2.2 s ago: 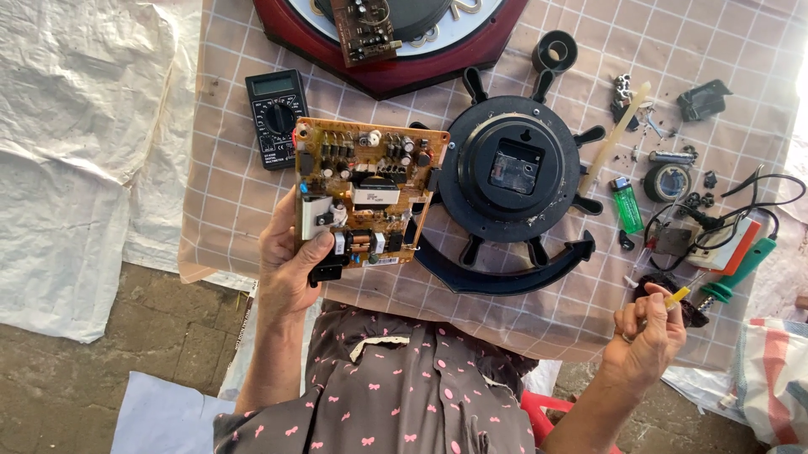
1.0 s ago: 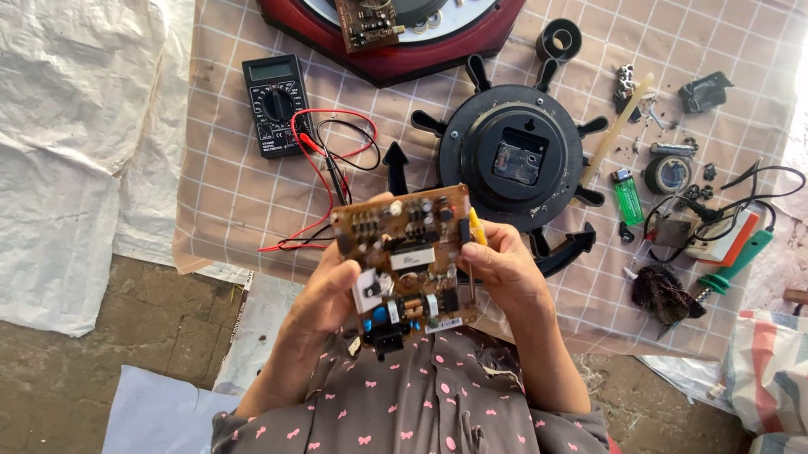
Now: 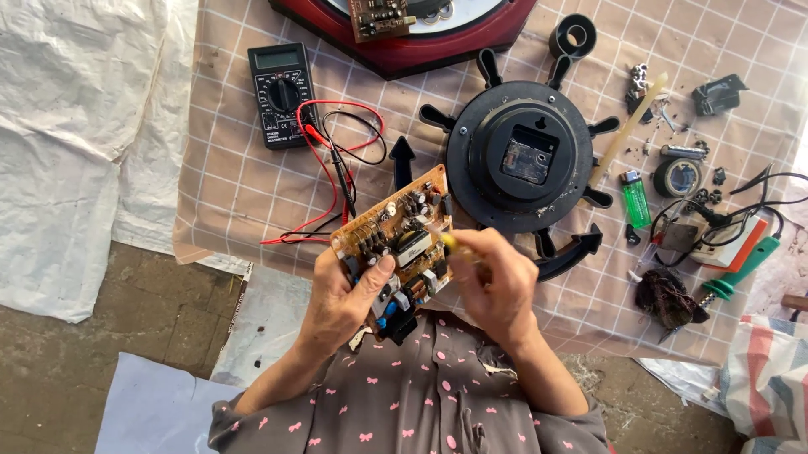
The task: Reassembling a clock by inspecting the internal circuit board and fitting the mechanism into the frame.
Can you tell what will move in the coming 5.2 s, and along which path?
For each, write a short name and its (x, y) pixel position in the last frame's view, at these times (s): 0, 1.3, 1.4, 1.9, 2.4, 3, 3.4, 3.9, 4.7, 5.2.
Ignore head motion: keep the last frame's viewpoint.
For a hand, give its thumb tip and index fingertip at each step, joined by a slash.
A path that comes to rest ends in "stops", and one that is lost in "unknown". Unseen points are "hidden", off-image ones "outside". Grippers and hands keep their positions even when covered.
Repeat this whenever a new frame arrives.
large brown and green circuit board: (398, 252) (408, 240) (407, 240) (416, 239) (397, 238) (393, 240) (382, 239) (375, 234) (366, 228) (359, 214)
yellow tester screwdriver: (454, 247) (475, 267) (474, 267) (468, 264) (465, 262) (440, 249) (426, 248) (508, 235) (482, 238) (474, 249)
left hand: (391, 254)/(399, 245) (415, 282)/(411, 213) (413, 285)/(405, 221) (407, 270)/(411, 223) (388, 265)/(401, 219) (382, 260)/(392, 212) (364, 256)/(375, 227) (363, 248)/(368, 238) (353, 243)/(352, 231) (332, 215)/(332, 201)
right hand: (450, 254)/(449, 236) (494, 262)/(474, 282) (473, 277)/(477, 275) (480, 269)/(473, 276) (495, 271)/(475, 273) (444, 261)/(452, 245) (438, 259)/(434, 257) (507, 242)/(520, 233) (482, 243)/(488, 234) (477, 254)/(481, 244)

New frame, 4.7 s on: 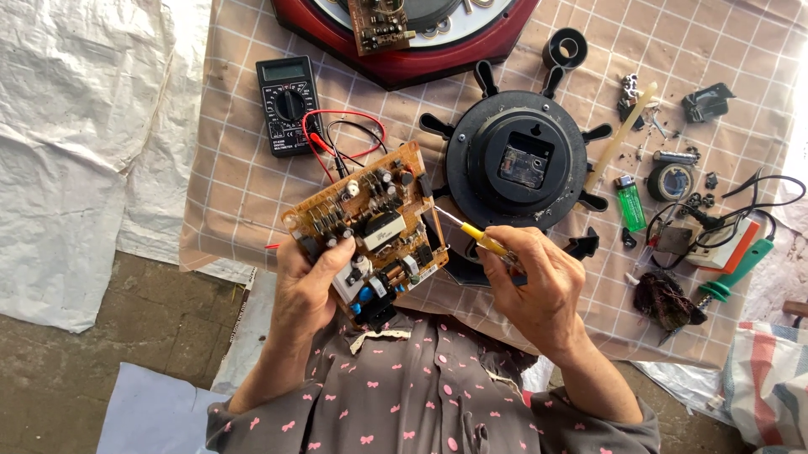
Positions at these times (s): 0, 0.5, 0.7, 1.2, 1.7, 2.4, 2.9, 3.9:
large brown and green circuit board: (369, 230) (362, 214) (363, 213) (361, 207) (360, 204) (342, 184) (340, 179) (326, 190)
yellow tester screwdriver: (480, 237) (473, 248) (473, 248) (485, 222) (493, 211) (482, 231) (451, 290) (450, 280)
left hand: (356, 243)/(356, 232) (336, 215)/(337, 203) (338, 208)/(335, 196) (327, 196)/(312, 192) (318, 203)/(309, 186) (349, 214)/(334, 186) (347, 218)/(328, 207) (320, 182)/(308, 178)
right hand: (480, 241)/(486, 233) (475, 252)/(479, 243) (475, 253)/(479, 243) (481, 236)/(484, 233) (462, 237)/(476, 232) (478, 247)/(463, 235) (446, 301)/(442, 281) (414, 290)/(431, 252)

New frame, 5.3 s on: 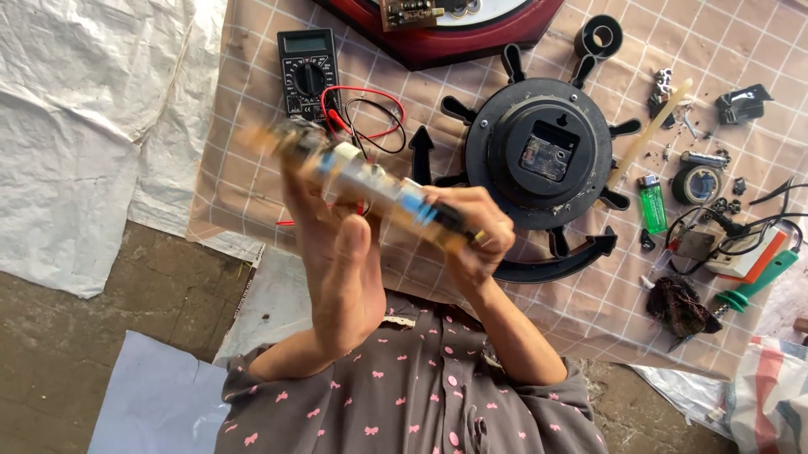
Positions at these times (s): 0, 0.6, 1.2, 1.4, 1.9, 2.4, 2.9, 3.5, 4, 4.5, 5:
large brown and green circuit board: (357, 184) (381, 254) (381, 228) (350, 216) (261, 87) (325, 57) (331, 74) (319, 76) (319, 76) (319, 76) (301, 43)
yellow tester screwdriver: (478, 236) (495, 204) (497, 205) (486, 211) (671, 277) (627, 257) (629, 256) (631, 256) (622, 257) (615, 261) (615, 261)
left hand: (355, 224)/(293, 141) (287, 195)/(351, 155) (345, 241)/(345, 205) (322, 214)/(309, 191) (274, 137)/(243, 107) (332, 93)/(370, 71) (372, 158)/(382, 78) (354, 177)/(324, 159) (364, 168)/(349, 157) (328, 151)/(300, 89) (279, 86)/(268, 50)
right hand: (433, 221)/(435, 210) (460, 212)/(469, 230) (465, 208)/(460, 218) (460, 209)/(449, 190) (670, 280)/(671, 275) (623, 261)/(643, 256) (630, 262)/(645, 254) (629, 258)/(647, 255) (646, 261)/(650, 257) (637, 273)/(622, 252) (347, 168)/(353, 108)

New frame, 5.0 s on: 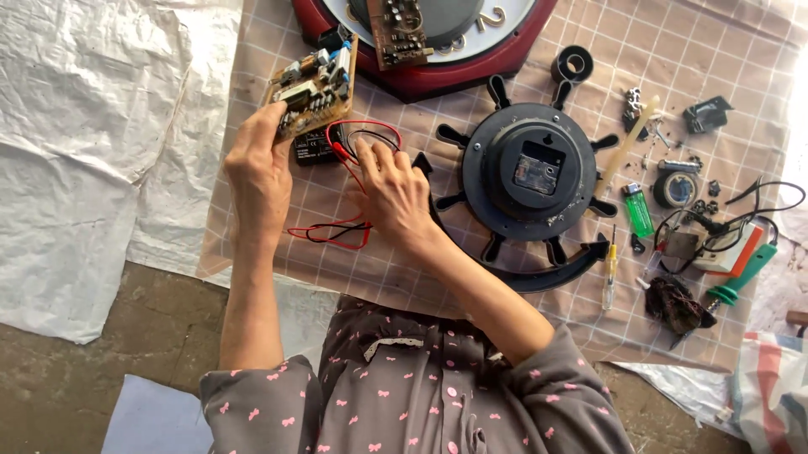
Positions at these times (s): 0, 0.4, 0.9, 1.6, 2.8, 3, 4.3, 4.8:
large brown and green circuit board: (311, 87) (311, 89) (318, 87) (353, 32) (361, 49) stops
red multimeter probe with lead: (312, 236) (312, 222) (316, 226) (346, 271) (406, 303) (391, 296) (590, 235) (683, 286)
black multimeter probe with lead: hidden hidden hidden (405, 241) (472, 313) (505, 301) (744, 387) (749, 359)
left hand: (296, 126)/(286, 96) (297, 125)/(288, 95) (301, 123)/(293, 99) (319, 69)/(332, 49) (420, 297)/(425, 272) (404, 288)/(400, 281) (708, 248)/(683, 236) outside
right hand: (355, 196)/(360, 141) (350, 160)/(357, 147) (333, 141)/(351, 125) (416, 222)/(418, 227) (474, 288)/(483, 276) (508, 296)/(534, 274) (771, 407)/(803, 396) (777, 379)/(790, 369)

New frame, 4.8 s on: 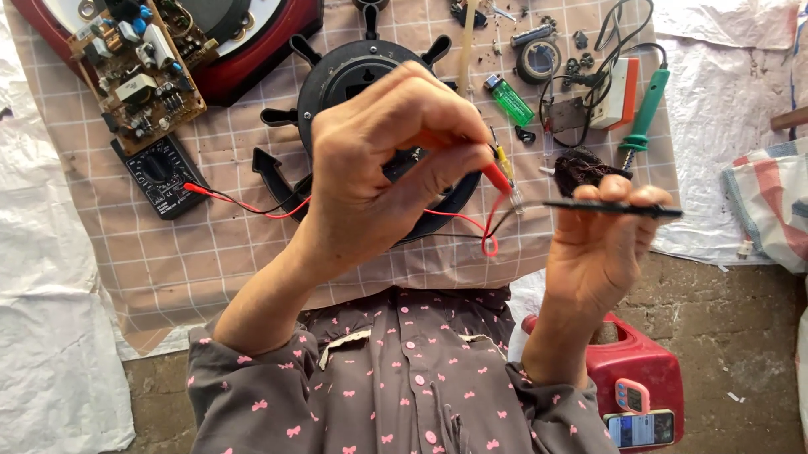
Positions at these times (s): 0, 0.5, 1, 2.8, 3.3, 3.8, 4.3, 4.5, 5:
red multimeter probe with lead: (490, 170) (453, 255) (396, 245) (453, 107) (464, 110) (579, 236) (474, 216) (442, 234) (394, 202)
black multimeter probe with lead: (614, 208) (493, 234) (397, 255) (427, 120) (438, 131) (578, 259) (456, 229) (420, 237) (398, 217)
left hand: (491, 146)/(483, 143) (454, 237)/(456, 232) (379, 236)/(380, 232) unknown
right hand: (626, 220)/(639, 203) (443, 242)/(452, 244) (417, 252)/(408, 249) (430, 144)/(422, 131) (444, 151)/(434, 139) (565, 288)/(559, 275) (471, 242)/(459, 228) (442, 258)/(435, 244) (489, 218)/(479, 212)

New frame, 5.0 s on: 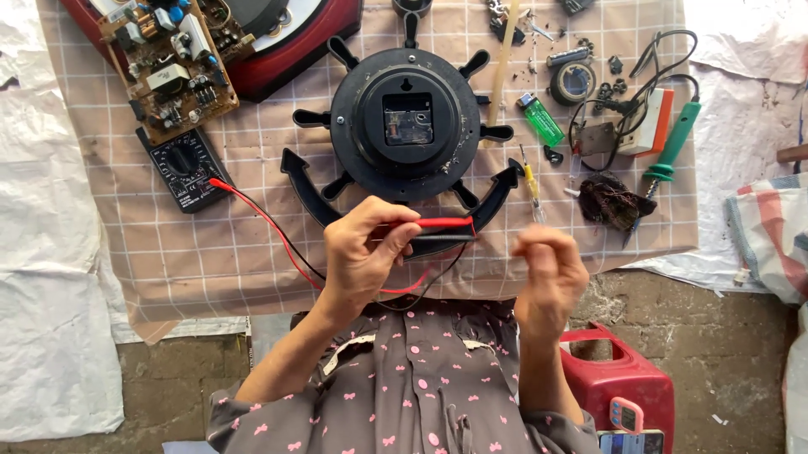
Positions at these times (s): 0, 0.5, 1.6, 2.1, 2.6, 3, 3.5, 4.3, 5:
red multimeter probe with lead: (438, 223) (472, 255) (528, 279) (514, 272) (498, 259) (477, 226) (448, 183) (454, 187) (455, 186)
black multimeter probe with lead: (441, 238) (478, 260) (517, 288) (503, 280) (483, 270) hidden hidden hidden hidden
black anchor and ship-wheel clock: (405, 125) (405, 125) (407, 118) (406, 109) (404, 106) (406, 106) (411, 90) (418, 115) (415, 113)
left hand: (420, 226)/(421, 219) (456, 265)/(457, 255) (383, 217)/(413, 185) (373, 226)/(408, 166) (362, 222)/(413, 162) (377, 209)/(420, 167) (392, 210)/(434, 171) (461, 164)/(456, 74) (469, 139)/(482, 41)
right hand: (527, 245)/(515, 237) (480, 254)/(466, 249) (547, 272)/(536, 270) (540, 258)/(529, 261) (527, 237)/(514, 246) (476, 174)/(456, 159) (468, 165)/(450, 153) (482, 183)/(471, 177) (496, 198)/(485, 193)

